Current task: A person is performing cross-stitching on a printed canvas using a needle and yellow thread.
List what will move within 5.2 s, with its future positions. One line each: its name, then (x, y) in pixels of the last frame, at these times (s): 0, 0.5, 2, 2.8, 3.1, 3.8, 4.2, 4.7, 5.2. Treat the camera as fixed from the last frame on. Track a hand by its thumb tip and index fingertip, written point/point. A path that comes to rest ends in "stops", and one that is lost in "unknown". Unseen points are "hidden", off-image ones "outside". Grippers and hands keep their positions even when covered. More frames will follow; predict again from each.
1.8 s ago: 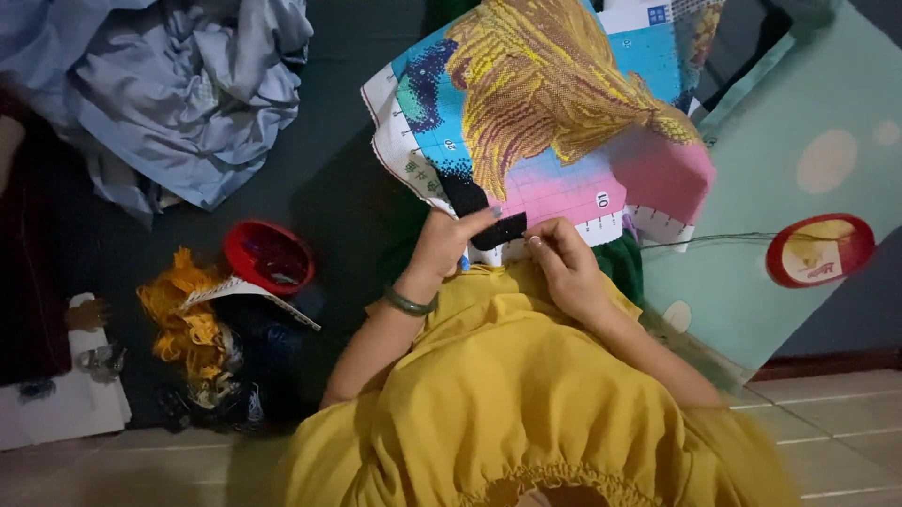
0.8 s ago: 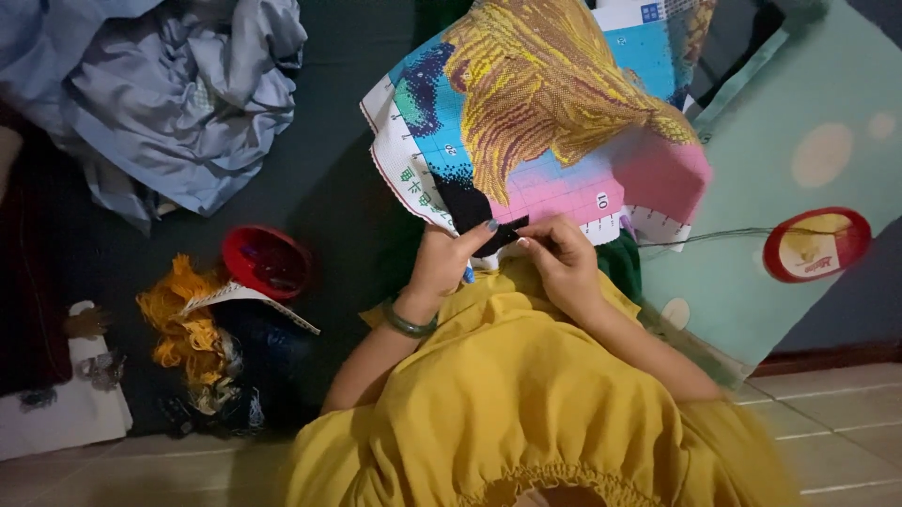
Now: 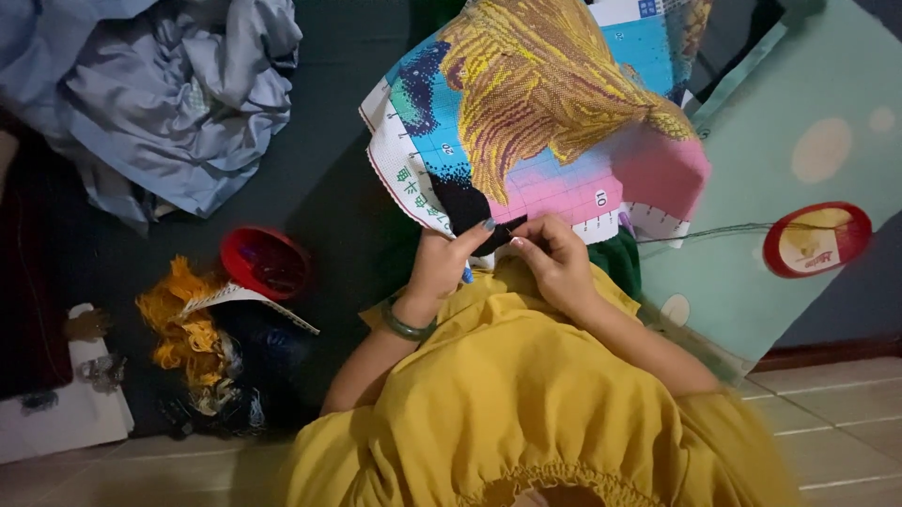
left hand: (492, 232)/(471, 192) (488, 233)/(473, 198) (492, 235)/(481, 199) (490, 243)/(483, 209) (489, 241)/(480, 208) (487, 244)/(477, 215) (487, 243)/(475, 212) (489, 241)/(480, 209) (490, 239)/(477, 205)
right hand: (517, 242)/(515, 238) (521, 232)/(517, 227) (521, 230)/(517, 228) (521, 224)/(513, 227) stops

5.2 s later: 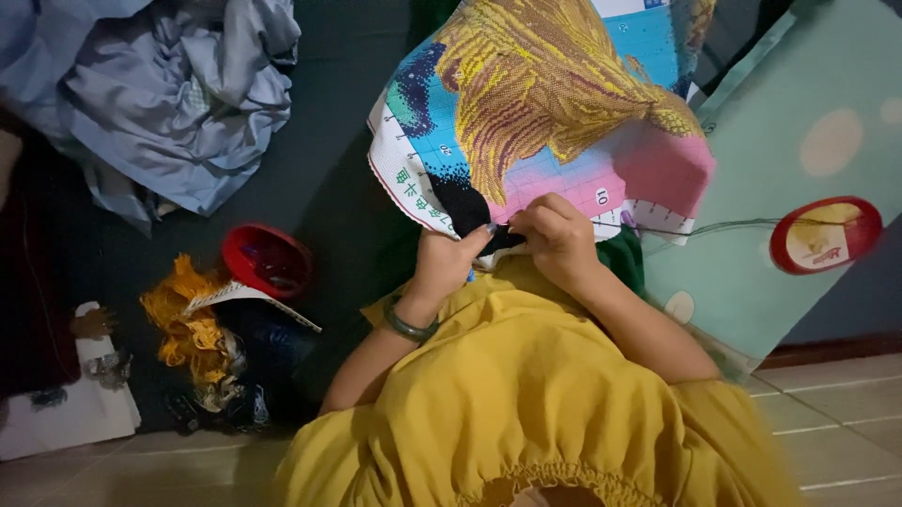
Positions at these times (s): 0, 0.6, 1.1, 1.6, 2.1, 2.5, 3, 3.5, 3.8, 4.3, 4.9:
right hand: (519, 217)/(512, 223) (519, 219)/(513, 227) (516, 220)/(512, 225) (517, 219)/(511, 225) (516, 221)/(509, 227) (513, 223)/(510, 230) (510, 228)/(510, 232) stops

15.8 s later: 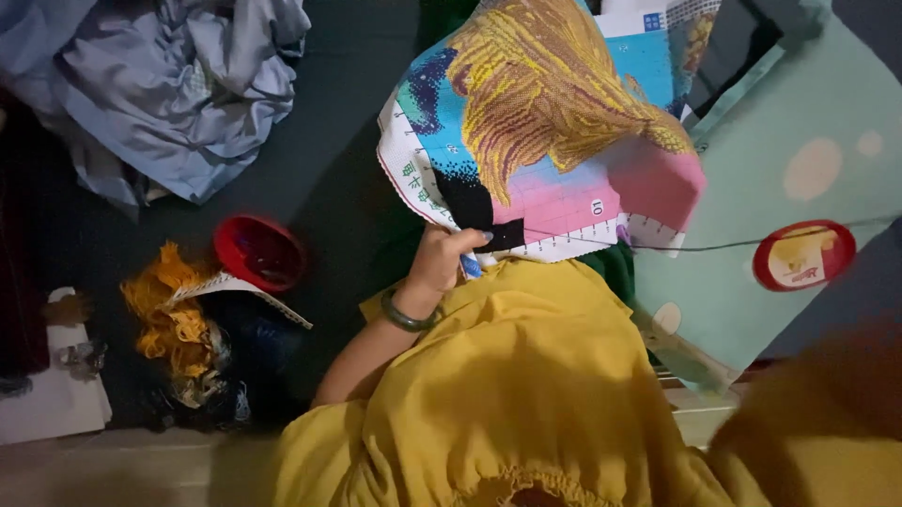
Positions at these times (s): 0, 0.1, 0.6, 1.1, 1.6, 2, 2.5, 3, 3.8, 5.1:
needle with dark thread: hidden (687, 238) (513, 241) (502, 252) (541, 252) (519, 253) (510, 252) (510, 251) (509, 243) (510, 242)
left hand: (483, 244)/(471, 218) (482, 237)/(480, 218) (492, 221)/(477, 196) (491, 231)/(475, 203) (495, 235)/(476, 205) (499, 232)/(482, 199) (506, 239)/(489, 201) (500, 248)/(485, 208) (507, 244)/(488, 200) (503, 247)/(493, 211)
right hand: (747, 259)/(749, 225) (669, 259)/(670, 229) (516, 242)/(516, 233) (505, 251)/(505, 247) (544, 265)/(544, 246) (530, 263)/(523, 255) (522, 265)/(513, 254) (520, 261)/(514, 253) (514, 251)/(513, 245) (518, 252)/(512, 247)

